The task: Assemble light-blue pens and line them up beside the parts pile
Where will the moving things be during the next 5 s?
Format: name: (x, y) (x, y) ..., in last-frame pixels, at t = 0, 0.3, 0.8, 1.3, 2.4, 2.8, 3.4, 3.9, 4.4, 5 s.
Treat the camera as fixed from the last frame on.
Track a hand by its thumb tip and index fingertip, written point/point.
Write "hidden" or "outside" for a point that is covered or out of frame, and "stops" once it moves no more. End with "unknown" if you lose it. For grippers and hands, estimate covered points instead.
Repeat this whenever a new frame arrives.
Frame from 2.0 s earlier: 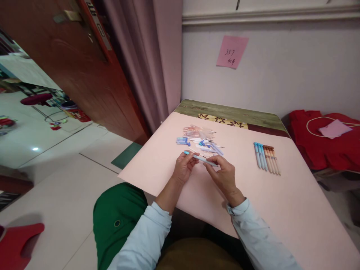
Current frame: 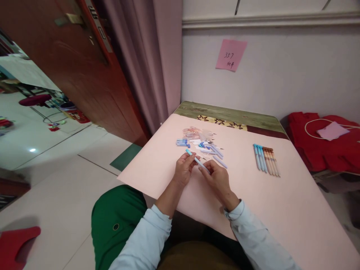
light-blue pen: (197, 160) (196, 159) (194, 159) (195, 158) (215, 144) (221, 141) (210, 143) (204, 146) (204, 146) (202, 149)
left hand: (195, 155)/(194, 154) (197, 158)/(197, 158) (193, 155)/(193, 157) (198, 158)/(196, 160) (199, 143)/(197, 141) (200, 145)/(201, 143) (202, 136)/(198, 136) (197, 135)/(193, 136) (201, 136)/(196, 136) (205, 141)/(199, 138)
right hand: (201, 167)/(203, 168) (201, 167)/(203, 168) (205, 163)/(201, 166) (198, 169)/(200, 168) (215, 152)/(213, 155) (220, 149)/(218, 149) (214, 152)/(211, 151) (210, 157)/(206, 154) (209, 157)/(206, 154) (203, 160)/(204, 159)

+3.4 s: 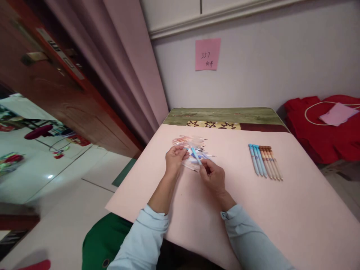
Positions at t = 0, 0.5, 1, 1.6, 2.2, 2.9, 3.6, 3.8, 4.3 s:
light-blue pen: (196, 156) (190, 161) (189, 162) (187, 166) (245, 148) (247, 149) stops
left hand: (188, 149)/(184, 149) (181, 150)/(177, 151) (183, 152)/(179, 151) (186, 158)/(182, 154) (175, 172)/(169, 163) (175, 172)/(172, 166) stops
right hand: (202, 167)/(199, 164) (198, 173)/(195, 169) (197, 173)/(194, 169) (190, 178)/(192, 176) (248, 159)/(249, 160) (251, 158)/(252, 159) stops

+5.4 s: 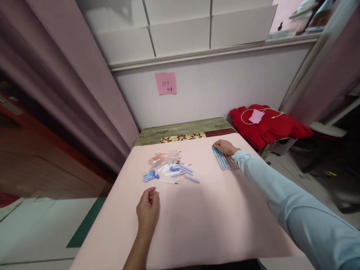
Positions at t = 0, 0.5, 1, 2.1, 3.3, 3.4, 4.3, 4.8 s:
right hand: (215, 145)/(213, 147) (214, 146)/(213, 147) (214, 146)/(214, 147) (211, 139)/(213, 147) (218, 165)/(239, 157) (218, 165)/(238, 157) (238, 166)/(249, 160) (234, 170)/(242, 160)

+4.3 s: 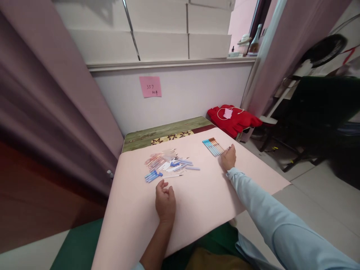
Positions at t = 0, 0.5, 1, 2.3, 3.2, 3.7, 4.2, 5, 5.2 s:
left hand: (170, 187)/(164, 181) (166, 188)/(160, 184) (167, 187)/(161, 184) (163, 164)/(161, 165) (170, 175)/(171, 175) (161, 169)/(162, 169) (149, 177)/(150, 177) (160, 178)/(160, 178) (158, 175)/(158, 175)
right hand: (226, 150)/(232, 144) (224, 152)/(229, 144) (208, 161)/(208, 162) (188, 162)/(187, 162) (196, 159)/(196, 159) (197, 154)/(196, 155) (197, 155)/(196, 155) (195, 156)/(195, 157) (191, 160)/(191, 161)

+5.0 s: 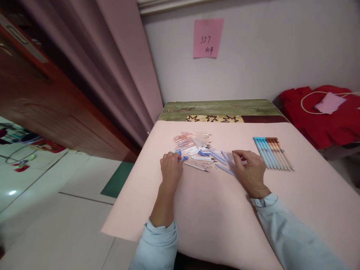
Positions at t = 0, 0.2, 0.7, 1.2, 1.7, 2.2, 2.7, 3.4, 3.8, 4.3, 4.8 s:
blue pen upper section: (182, 158) (180, 155) (195, 154) (189, 162) (183, 171) (191, 171) (194, 172) (189, 173) (185, 167) (180, 168) (184, 168)
left hand: (182, 161)/(182, 161) (181, 157)/(180, 157) (193, 152)/(191, 152) (187, 157)/(187, 153) (183, 164)/(183, 162) (191, 166)/(190, 163) (195, 168)/(192, 165) (195, 168)/(193, 167) (186, 164)/(188, 162) (179, 161)/(182, 160) (183, 161)/(185, 161)
right hand: (235, 155)/(234, 155) (227, 158)/(225, 158) (219, 166)/(218, 167) (215, 162)/(213, 164) (205, 164)/(206, 167) (212, 159)/(210, 158) (209, 166)/(209, 164) (202, 171)/(205, 169) (223, 158)/(220, 161) (220, 165)/(218, 166) (213, 166)/(212, 169)

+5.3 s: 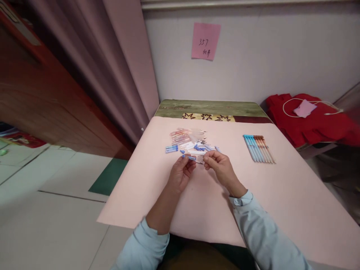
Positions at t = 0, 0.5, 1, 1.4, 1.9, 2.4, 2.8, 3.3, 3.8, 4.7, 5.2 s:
blue pen upper section: (190, 157) (192, 159) (188, 157) (186, 155) (188, 156) (191, 158) (192, 160) (186, 155) (183, 154) (177, 152) (176, 153)
left hand: (188, 156)/(189, 155) (193, 158)/(192, 157) (186, 156)/(188, 156) (182, 155)/(185, 154) (185, 156)/(186, 154) (190, 158)/(191, 157) (192, 158)/(193, 159) (183, 155)/(185, 154) (180, 153)/(183, 154) (175, 152)/(181, 154) (174, 154)/(180, 155)
right hand: (205, 157)/(205, 159) (199, 161)/(201, 160) (208, 154)/(206, 156) (205, 159)/(203, 159) (207, 156)/(206, 156) (200, 160)/(199, 159) (198, 162)/(200, 159) (230, 151)/(229, 153) (226, 150)/(225, 151) (229, 147)/(225, 148) (222, 152)/(219, 153)

